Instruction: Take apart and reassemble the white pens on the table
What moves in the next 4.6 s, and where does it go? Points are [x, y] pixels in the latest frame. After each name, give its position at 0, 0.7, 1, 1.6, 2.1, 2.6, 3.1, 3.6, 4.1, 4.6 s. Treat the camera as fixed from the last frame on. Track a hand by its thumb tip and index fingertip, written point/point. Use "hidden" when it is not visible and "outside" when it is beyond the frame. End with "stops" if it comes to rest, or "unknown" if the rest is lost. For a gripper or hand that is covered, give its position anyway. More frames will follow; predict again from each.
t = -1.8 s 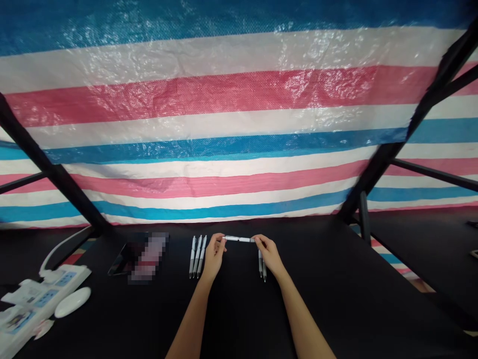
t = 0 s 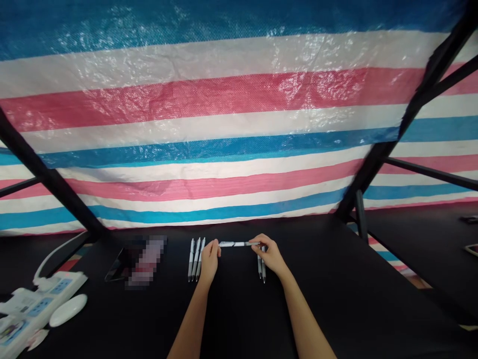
right hand: [252, 244]/[249, 243] [248, 245]/[244, 246] [248, 247]/[246, 242] [252, 245]/[249, 244] [260, 242]/[257, 241] [263, 242]/[259, 241] [260, 242]/[257, 241] [250, 244]/[246, 243] stops

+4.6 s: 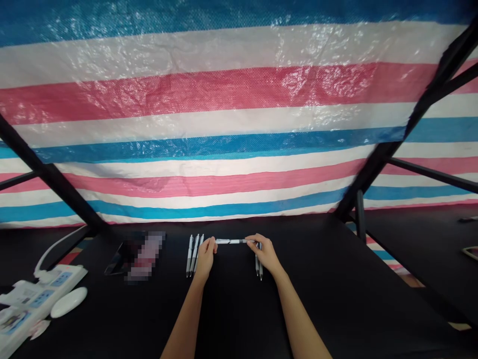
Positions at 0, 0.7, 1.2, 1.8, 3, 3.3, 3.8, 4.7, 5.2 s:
white pen with grey grip: [233, 241] [235, 241] [234, 240] [235, 240] [232, 242] [232, 241] [232, 241] [229, 241] [220, 257]
left hand: [214, 235]/[214, 250] [216, 236]/[217, 249] [214, 235]/[215, 248] [214, 234]/[215, 248] [212, 234]/[213, 247] [212, 234]/[213, 247] [212, 234]/[213, 247] [210, 233]/[215, 239] [208, 230]/[214, 242]
right hand: [248, 240]/[245, 239] [251, 236]/[246, 239] [252, 236]/[252, 249] [254, 237]/[252, 246] [249, 243]/[248, 240] [251, 239]/[249, 248] [250, 239]/[250, 249] [246, 242]/[247, 255] [236, 252]/[237, 256]

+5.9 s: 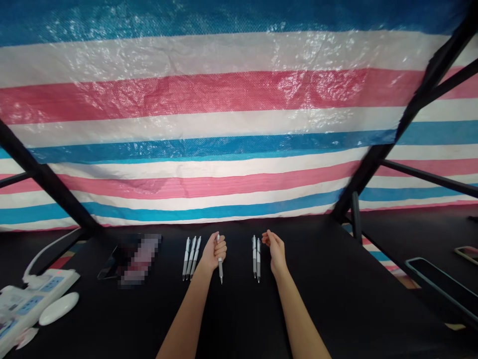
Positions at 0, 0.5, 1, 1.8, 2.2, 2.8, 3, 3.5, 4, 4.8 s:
white pen with grey grip: [220, 259] [220, 260] [220, 259] [220, 261] [220, 260] [220, 262] [219, 262] [221, 260] [217, 254] [184, 260]
left hand: [221, 231]/[216, 242] [221, 232]/[215, 243] [220, 231]/[216, 243] [221, 234]/[215, 244] [221, 232]/[215, 243] [221, 234]/[215, 244] [221, 234]/[215, 244] [220, 232]/[217, 242] [218, 241]/[212, 229] [201, 239]/[202, 236]
right hand: [268, 228]/[263, 236] [268, 229]/[265, 236] [268, 230]/[265, 236] [269, 230]/[266, 236] [269, 229]/[266, 236] [269, 230]/[266, 236] [269, 229]/[266, 236] [268, 229]/[265, 236] [269, 229]/[266, 235] [251, 244]/[254, 249]

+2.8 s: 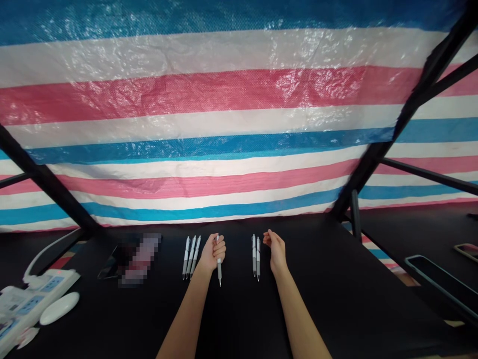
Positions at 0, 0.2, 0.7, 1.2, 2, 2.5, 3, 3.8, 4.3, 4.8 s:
white pen with grey grip: [219, 261] [219, 261] [220, 259] [217, 253] [183, 259] [179, 259] stops
white pen with grey grip: [254, 255] [254, 255] [254, 255] [254, 255] [254, 257] [248, 256] [245, 246] [235, 240] stops
left hand: [220, 233]/[215, 243] [220, 233]/[215, 243] [219, 231]/[216, 241] [218, 241]/[211, 228] [200, 239]/[201, 236] [223, 240]/[223, 240] [224, 241]/[223, 237] [219, 238]/[219, 238] [225, 241]/[226, 237] [227, 244]/[224, 253]
right hand: [268, 229]/[265, 235] [268, 228]/[265, 235] [267, 228]/[265, 235] [268, 228]/[265, 234] [250, 243]/[253, 248] [251, 247]/[246, 243] [245, 245]/[242, 235] [249, 235]/[247, 238] [249, 233]/[248, 246] [254, 232]/[259, 249]

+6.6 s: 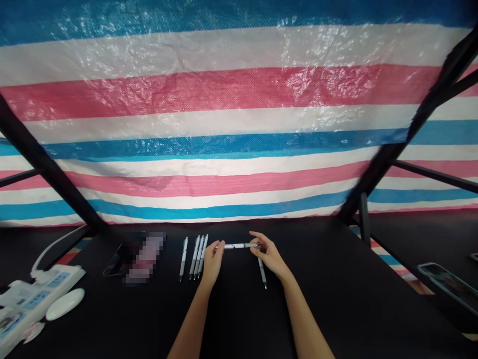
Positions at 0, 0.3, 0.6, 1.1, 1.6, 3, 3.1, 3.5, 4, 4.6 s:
white pen with grey grip: [240, 245] [239, 247] [239, 246] [240, 241] [239, 241] [229, 241] [232, 241] [236, 240] stops
left hand: [225, 240]/[219, 254] [226, 240]/[219, 254] [225, 239]/[219, 253] [226, 239]/[226, 236] [223, 238]/[225, 246] [211, 236]/[213, 246] [214, 236]/[215, 247] [218, 236]/[220, 247] stops
right hand: [250, 246]/[248, 233] [251, 242]/[247, 237] [250, 242]/[246, 242] [255, 237]/[253, 248] [255, 237]/[253, 246] [258, 237]/[255, 239] [254, 239]/[251, 240] [249, 242]/[249, 239] [249, 242]/[248, 240] [254, 236]/[251, 241]

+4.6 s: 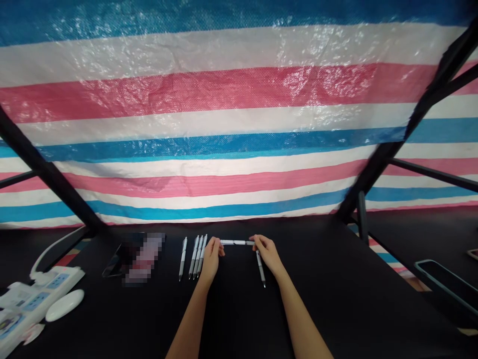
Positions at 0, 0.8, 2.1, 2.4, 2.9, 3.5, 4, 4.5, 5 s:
right hand: [253, 236]/[250, 240] [255, 235]/[255, 251] [253, 236]/[252, 250] [251, 240]/[250, 235] [251, 238]/[249, 241] [253, 236]/[253, 249] [253, 236]/[254, 256] [247, 246]/[244, 243] [247, 244]/[244, 247]

